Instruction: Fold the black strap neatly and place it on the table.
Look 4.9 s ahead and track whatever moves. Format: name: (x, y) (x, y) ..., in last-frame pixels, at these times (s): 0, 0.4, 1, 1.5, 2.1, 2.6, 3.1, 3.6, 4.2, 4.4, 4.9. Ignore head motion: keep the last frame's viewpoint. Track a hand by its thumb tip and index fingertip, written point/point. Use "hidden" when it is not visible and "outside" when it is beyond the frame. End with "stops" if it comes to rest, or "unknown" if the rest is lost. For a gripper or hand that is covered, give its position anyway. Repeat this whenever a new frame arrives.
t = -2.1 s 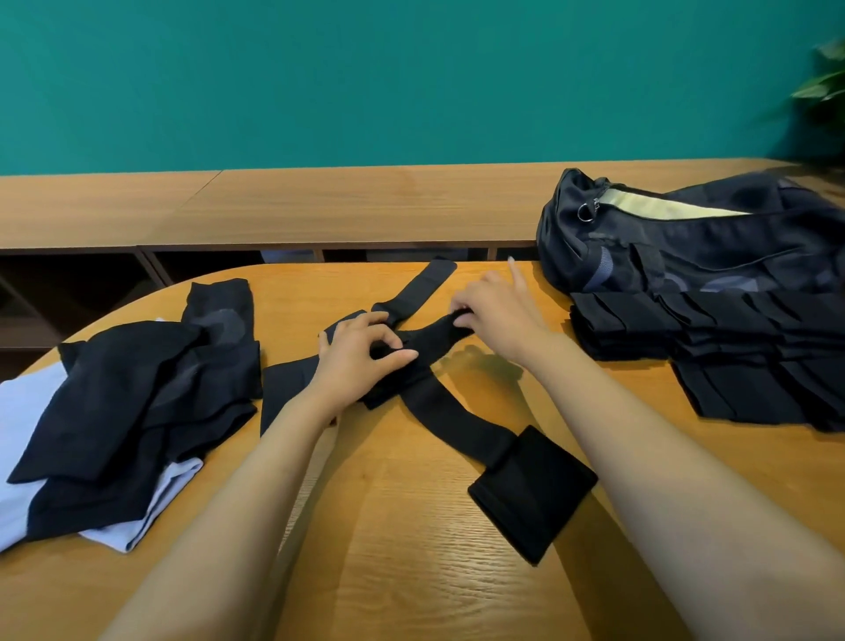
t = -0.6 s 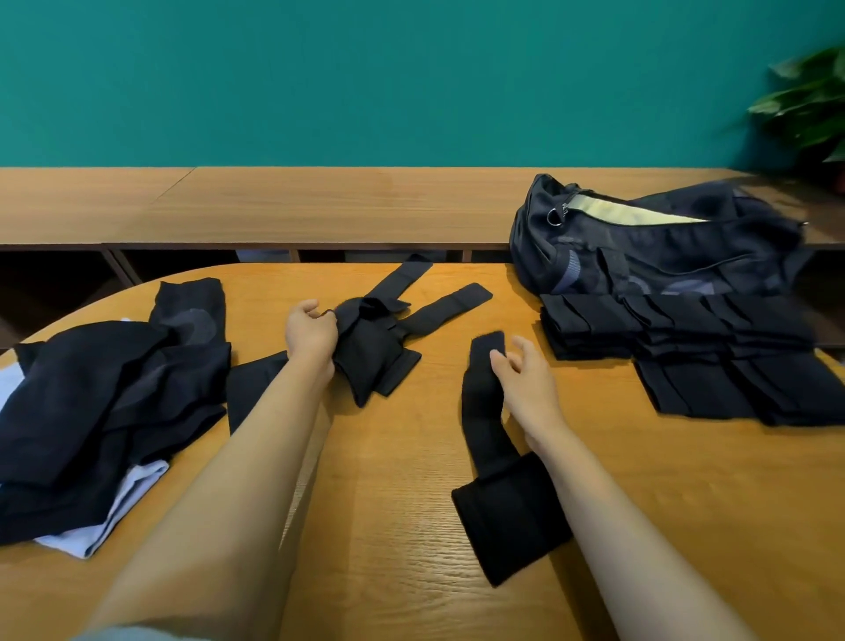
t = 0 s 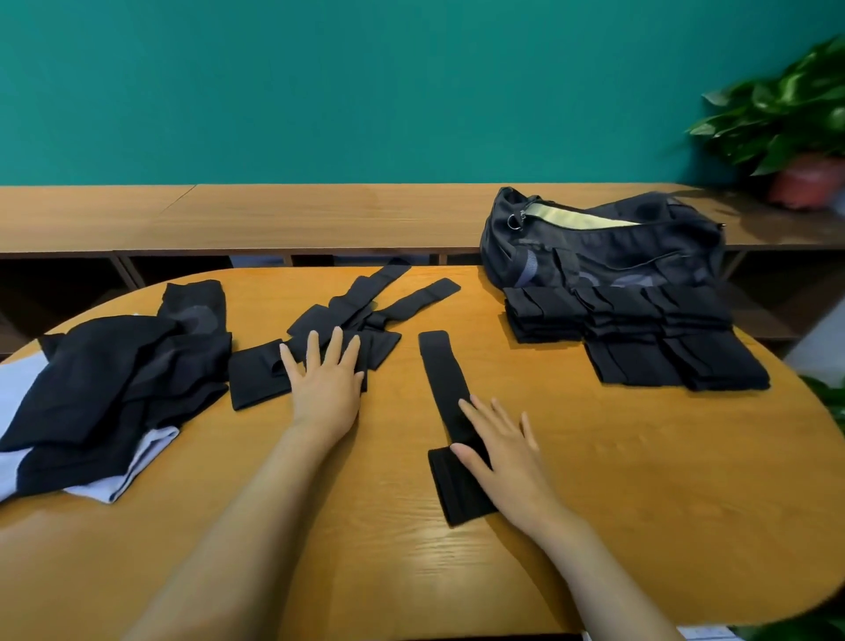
black wrist wrap with strap: (459, 463) (474, 471) (469, 507) (469, 506) (469, 507) (469, 512) (475, 517) (476, 510) (465, 486) stops
left hand: (360, 365)/(353, 331) (448, 482)/(448, 438) (462, 570)/(457, 532) (448, 548)/(454, 543) (474, 548)/(466, 542) (471, 539)/(463, 540) (468, 526)/(456, 497) (459, 537)/(453, 500) (445, 506)/(416, 460) (466, 524)/(455, 506) (459, 518)/(457, 513)
right hand: (455, 438)/(459, 393) (496, 494)/(487, 440) (493, 574)/(475, 533) (486, 573)/(474, 534) (492, 539)/(480, 537) (490, 531)/(483, 502) (487, 538)/(490, 487) (495, 516)/(503, 477) (496, 504)/(519, 451) (484, 519)/(480, 490) (478, 533)/(471, 507)

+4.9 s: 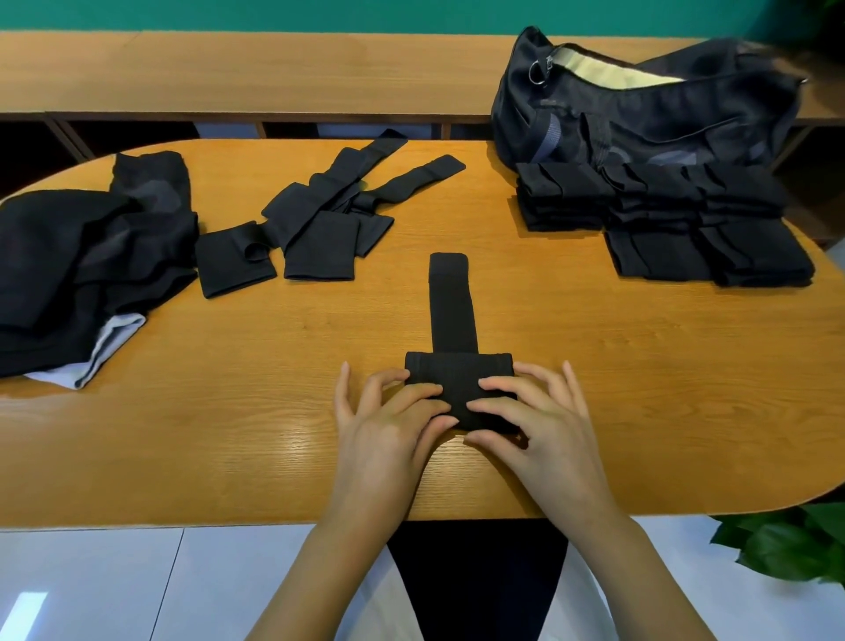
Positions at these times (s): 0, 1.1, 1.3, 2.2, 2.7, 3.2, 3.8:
black wrist wrap with strap: (458, 378) (459, 398) (461, 399) (458, 384) (455, 365) (446, 368) (445, 370)
left hand: (451, 412)/(450, 406) (464, 417)/(453, 400) (461, 413)/(456, 402) (439, 391)/(444, 362) (441, 363)/(388, 302) (455, 402)/(431, 356) (445, 402)/(444, 387)
right hand: (471, 426)/(465, 402) (478, 412)/(468, 407) (473, 415)/(467, 402) (489, 390)/(480, 364) (481, 373)/(520, 307) (458, 409)/(454, 346) (455, 414)/(447, 376)

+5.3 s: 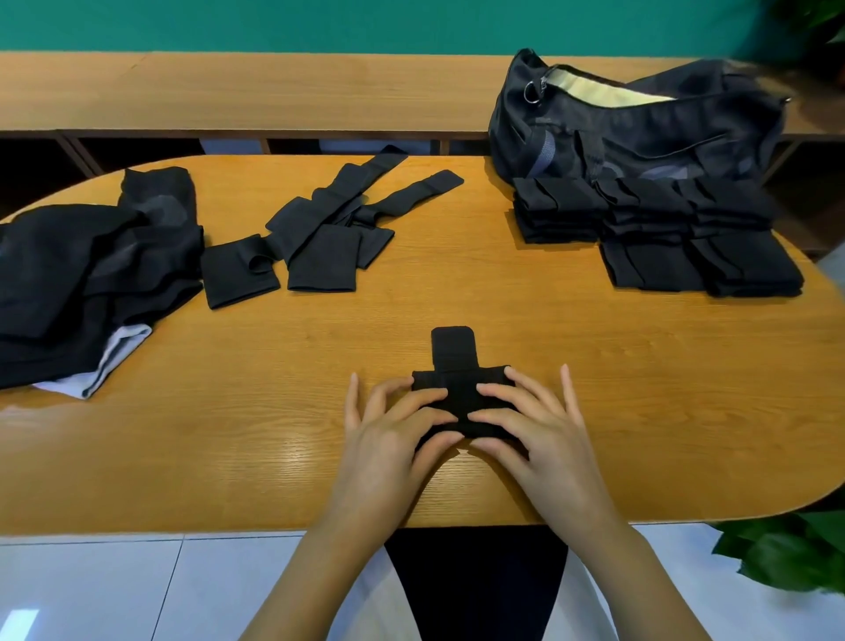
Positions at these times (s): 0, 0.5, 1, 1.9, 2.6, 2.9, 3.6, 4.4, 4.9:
black wrist wrap with strap: (461, 394) (459, 403) (464, 412) (466, 414) (463, 392) (462, 353) (459, 335) (651, 251) (654, 259)
left hand: (459, 427)/(457, 418) (458, 427)/(455, 419) (461, 439)/(457, 417) (459, 432)/(451, 379) (454, 399)/(427, 339) (436, 362)/(396, 301) (438, 358)/(433, 331) (475, 305)/(446, 274) (474, 304)/(448, 276)
right hand: (476, 433)/(465, 411) (475, 428)/(464, 416) (481, 423)/(467, 409) (477, 416)/(472, 395) (481, 404)/(508, 331) (476, 359)/(522, 288) (484, 366)/(480, 350) (639, 287)/(665, 263) (631, 297)/(648, 281)

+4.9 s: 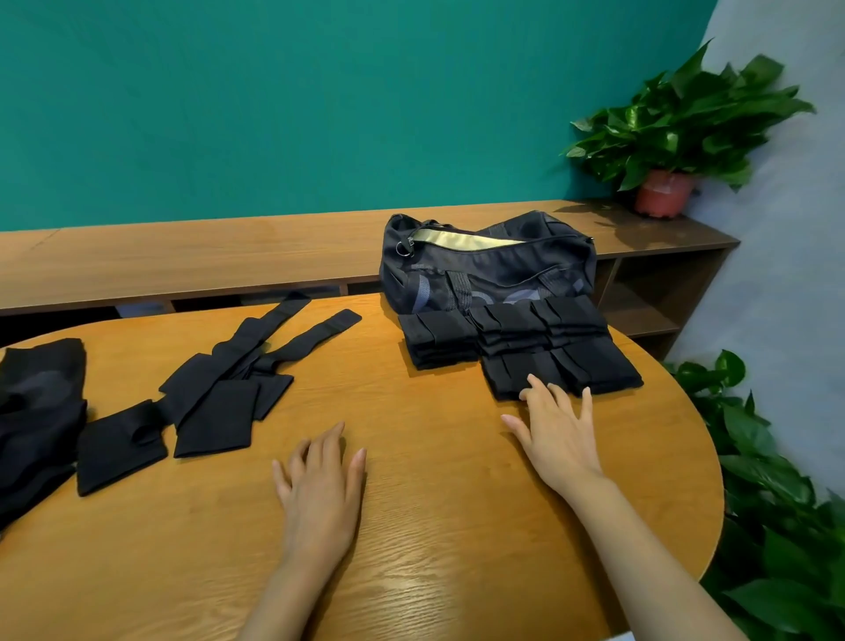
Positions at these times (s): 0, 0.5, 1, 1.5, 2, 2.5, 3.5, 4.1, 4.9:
black wrist wrap with strap: (276, 369) (276, 369) (276, 369) (276, 369) (314, 393) (326, 432) (333, 533) (330, 532) (336, 557)
left hand: (359, 447)/(340, 418) (355, 446)/(343, 418) (244, 432)/(228, 406) (237, 458)/(226, 446) (227, 456)/(218, 450) (266, 424)/(253, 394) (329, 598)/(326, 561) (314, 584)/(323, 574) (309, 590)/(307, 578)
right hand: (504, 412)/(520, 393) (462, 408)/(469, 370) (284, 440)/(281, 405) (290, 442)/(297, 412) (311, 436)/(321, 411) (331, 458)/(350, 462) (337, 606)/(341, 580) (342, 584)/(340, 566) (350, 575)/(353, 558)

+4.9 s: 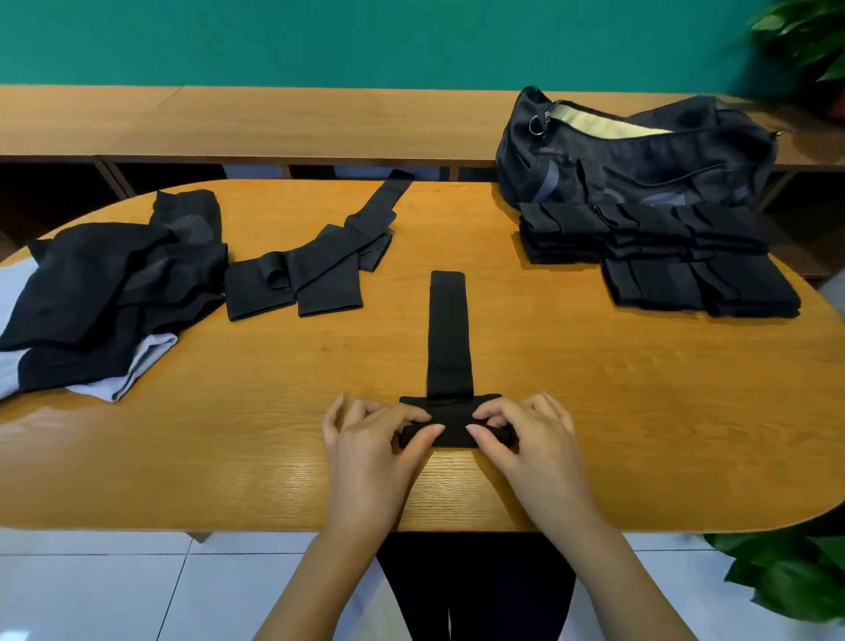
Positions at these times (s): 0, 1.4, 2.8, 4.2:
black wrist wrap with strap: (452, 410) (453, 409) (447, 390) (451, 412)
left hand: (439, 424)/(431, 418) (423, 434)/(432, 410) (446, 423)/(439, 419) (452, 427)/(446, 409)
right hand: (469, 424)/(471, 411) (467, 431)/(479, 391) (462, 428)/(457, 411) (467, 424)/(460, 423)

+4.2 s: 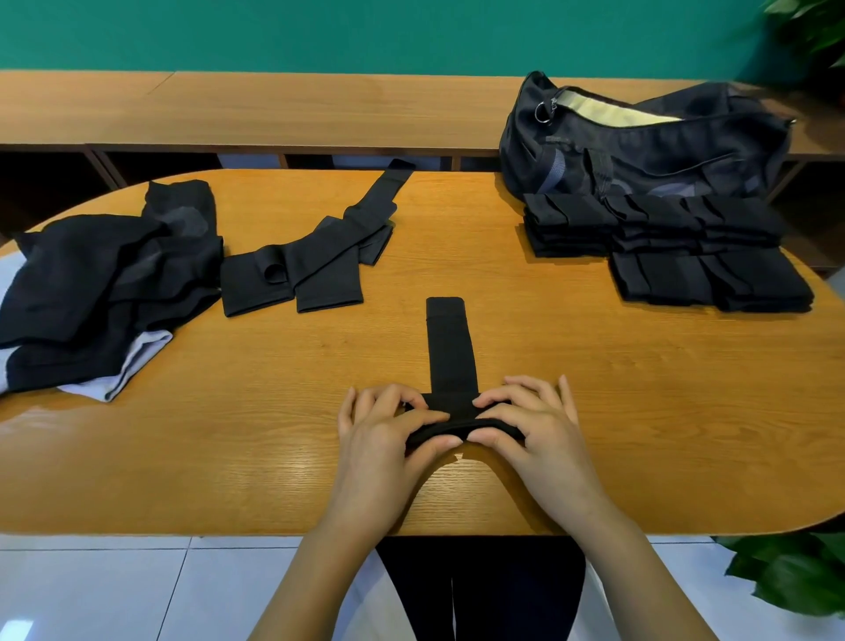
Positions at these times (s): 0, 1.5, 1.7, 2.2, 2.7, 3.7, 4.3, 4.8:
black wrist wrap with strap: (457, 414) (464, 385) (458, 370) (450, 380) (449, 392) (454, 409) (455, 410) (458, 393)
left hand: (458, 428)/(450, 409) (439, 403)/(436, 395) (430, 385)/(418, 380) (444, 406)/(446, 392) (451, 423)/(450, 411) (450, 426)/(447, 403) (449, 423)/(444, 395) (438, 401)/(435, 391)
right hand: (473, 425)/(465, 423) (479, 392)/(494, 388) (481, 385)/(508, 338) (475, 396)/(457, 383) (461, 438)/(457, 408) (469, 419)/(458, 403) (471, 420)/(462, 395) (477, 401)/(480, 358)

